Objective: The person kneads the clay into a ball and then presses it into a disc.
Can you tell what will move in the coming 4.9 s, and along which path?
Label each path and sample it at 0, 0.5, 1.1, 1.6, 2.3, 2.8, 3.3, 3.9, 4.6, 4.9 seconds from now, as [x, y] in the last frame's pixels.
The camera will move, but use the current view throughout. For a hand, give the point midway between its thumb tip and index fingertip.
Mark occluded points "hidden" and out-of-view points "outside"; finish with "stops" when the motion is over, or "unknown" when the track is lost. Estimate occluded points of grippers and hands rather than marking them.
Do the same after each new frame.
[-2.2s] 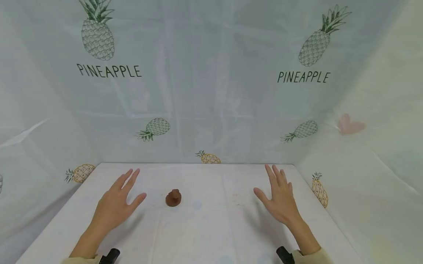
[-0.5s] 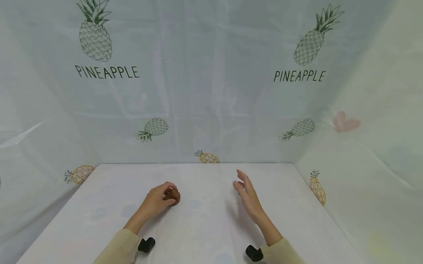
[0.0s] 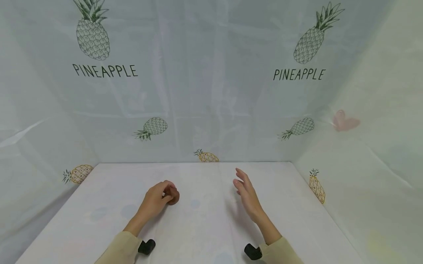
brown lump of clay: [172, 196] [175, 182] [192, 177] [204, 177] [215, 177] [220, 177] [219, 179] [210, 186] [209, 186] [208, 190]
left hand: [172, 195] [175, 181] [191, 175] [203, 174] [215, 175] [218, 176] [213, 174] [199, 175] [200, 167] [196, 167]
right hand: [236, 176] [238, 172] [236, 159] [231, 155] [236, 149] [237, 147] [238, 146] [229, 150] [227, 152] unknown

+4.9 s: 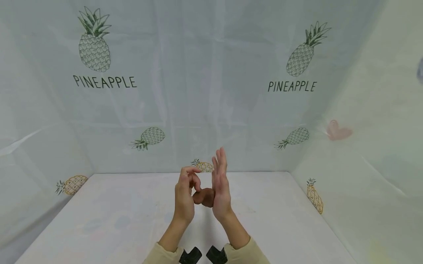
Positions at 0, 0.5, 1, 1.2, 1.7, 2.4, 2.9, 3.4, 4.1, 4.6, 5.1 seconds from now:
brown lump of clay: [205, 197] [196, 201] [209, 198] [200, 199] [206, 197] [197, 198] [213, 198] [194, 199] [206, 200] [193, 200] [217, 197]
left hand: [193, 174] [179, 165] [194, 173] [186, 172] [190, 169] [177, 166] [199, 174] [175, 163] [188, 169] [175, 162] [206, 176]

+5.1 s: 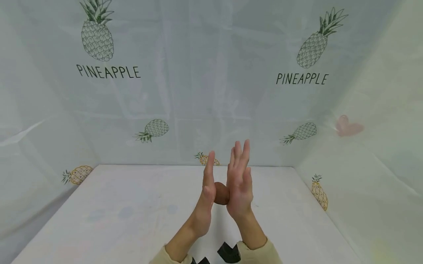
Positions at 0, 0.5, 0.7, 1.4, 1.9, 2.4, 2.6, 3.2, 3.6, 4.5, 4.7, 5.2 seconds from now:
brown lump of clay: [221, 194] [197, 193] [205, 191] [197, 196] [213, 193] [203, 195] [204, 193] [218, 197] [196, 196] [205, 196] [197, 196] [220, 195]
left hand: [210, 171] [180, 155] [191, 160] [178, 157] [198, 164] [190, 162] [188, 159] [207, 172] [179, 154] [188, 161] [179, 154] [205, 168]
right hand: [248, 153] [218, 162] [233, 157] [214, 163] [240, 156] [214, 161] [220, 161] [229, 155] [208, 164] [217, 160] [211, 164] [237, 153]

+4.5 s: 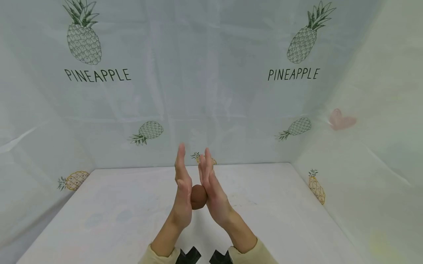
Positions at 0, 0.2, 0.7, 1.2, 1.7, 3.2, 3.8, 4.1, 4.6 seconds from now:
brown lump of clay: [198, 197] [191, 197] [214, 195] [194, 196] [211, 196] [198, 193] [185, 196] [201, 195] [197, 195]
left hand: [179, 162] [170, 156] [197, 168] [175, 158] [196, 171] [179, 158] [163, 155] [184, 161] [180, 164]
right hand: [210, 160] [203, 164] [230, 152] [212, 161] [222, 155] [219, 157] [200, 165] [220, 157] [210, 161]

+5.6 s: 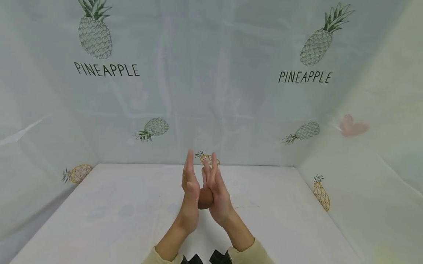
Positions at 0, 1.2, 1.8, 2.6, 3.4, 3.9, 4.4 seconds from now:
brown lump of clay: [206, 198] [193, 199] [214, 198] [214, 197] [204, 197] stops
left hand: [191, 166] [173, 158] [198, 171] [198, 169] [187, 164] stops
right hand: [218, 162] [207, 165] [233, 157] [236, 155] [226, 158] [213, 162] [223, 159]

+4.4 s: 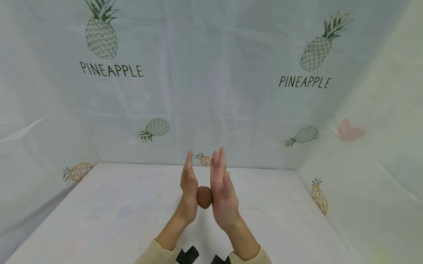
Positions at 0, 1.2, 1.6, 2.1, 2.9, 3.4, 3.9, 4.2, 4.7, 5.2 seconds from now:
brown lump of clay: [204, 197] [216, 197] [198, 198] [214, 197] [202, 194] [205, 195] [213, 195] [214, 196] [197, 194] [214, 196]
left hand: [189, 163] [206, 172] [184, 161] [203, 170] [188, 162] [192, 166] [205, 170] [207, 174] [181, 161] [198, 171]
right hand: [224, 160] [233, 157] [207, 165] [233, 156] [220, 160] [219, 161] [231, 158] [225, 157] [218, 161] [231, 157]

